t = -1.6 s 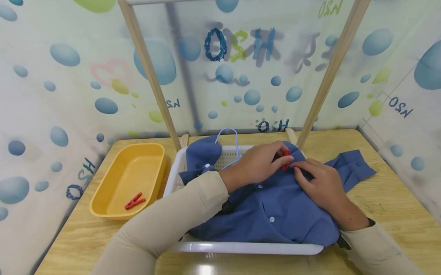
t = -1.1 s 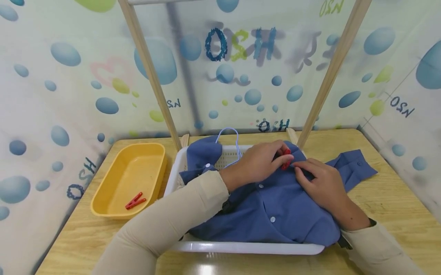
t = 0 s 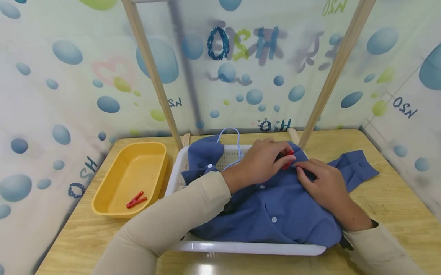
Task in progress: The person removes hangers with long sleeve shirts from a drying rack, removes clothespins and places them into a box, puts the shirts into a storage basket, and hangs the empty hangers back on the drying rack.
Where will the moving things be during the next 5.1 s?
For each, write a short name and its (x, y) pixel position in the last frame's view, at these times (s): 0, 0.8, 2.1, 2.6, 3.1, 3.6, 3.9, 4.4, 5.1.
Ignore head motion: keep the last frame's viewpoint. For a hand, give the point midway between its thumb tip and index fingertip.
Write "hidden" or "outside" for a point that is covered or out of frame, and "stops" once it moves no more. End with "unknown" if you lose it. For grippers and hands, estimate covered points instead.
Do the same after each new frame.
red clothespin: (288, 157) (288, 157) (288, 158) (288, 158) (287, 160) (286, 160) (287, 159) (290, 152) (277, 126)
left hand: (290, 157) (290, 157) (293, 157) (293, 156) (292, 156) (293, 153) (293, 152) (293, 147) (278, 125)

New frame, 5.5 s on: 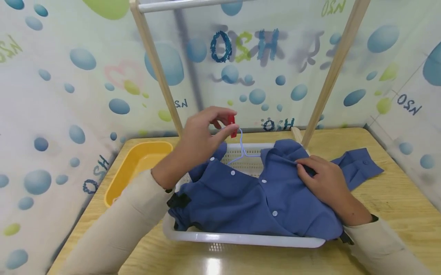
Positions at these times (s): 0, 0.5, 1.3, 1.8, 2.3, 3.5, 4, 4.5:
red clothespin: (232, 126) (181, 136) (148, 160) (144, 176) (147, 184) hidden (144, 185) (144, 185)
left hand: (232, 122) (182, 133) (152, 157) (147, 171) (149, 180) (180, 163) (204, 168) (208, 172)

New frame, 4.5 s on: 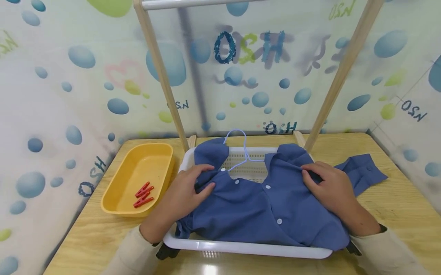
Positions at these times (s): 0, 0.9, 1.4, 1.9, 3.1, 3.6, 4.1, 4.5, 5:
light blue wire hanger: (247, 159) (247, 158) (247, 158) (249, 156) (256, 158) (258, 156) (261, 155) (263, 153) (264, 153)
left hand: (211, 177) (205, 187) (206, 183) (208, 183) (207, 181) (205, 179) (202, 180) stops
right hand: (299, 171) (299, 171) (299, 170) (303, 168) (301, 171) (302, 169) (305, 167) (308, 166) (309, 166)

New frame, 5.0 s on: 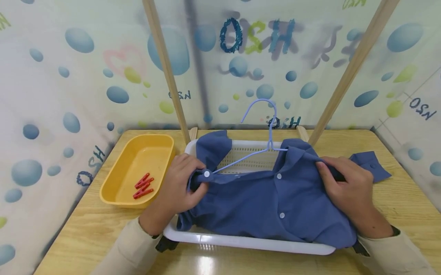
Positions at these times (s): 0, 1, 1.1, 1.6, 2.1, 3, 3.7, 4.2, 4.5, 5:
left hand: (202, 175) (200, 178) (199, 178) (200, 179) (200, 178) (197, 182) (193, 181) (194, 180) (192, 181) (191, 184)

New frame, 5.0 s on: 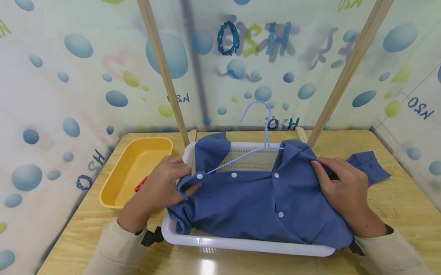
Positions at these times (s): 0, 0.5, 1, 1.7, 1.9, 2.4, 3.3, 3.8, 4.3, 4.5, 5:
left hand: (190, 186) (190, 187) (190, 187) (191, 187) (191, 187) (193, 187) (195, 186) (197, 185) (196, 178) (194, 175) (189, 175)

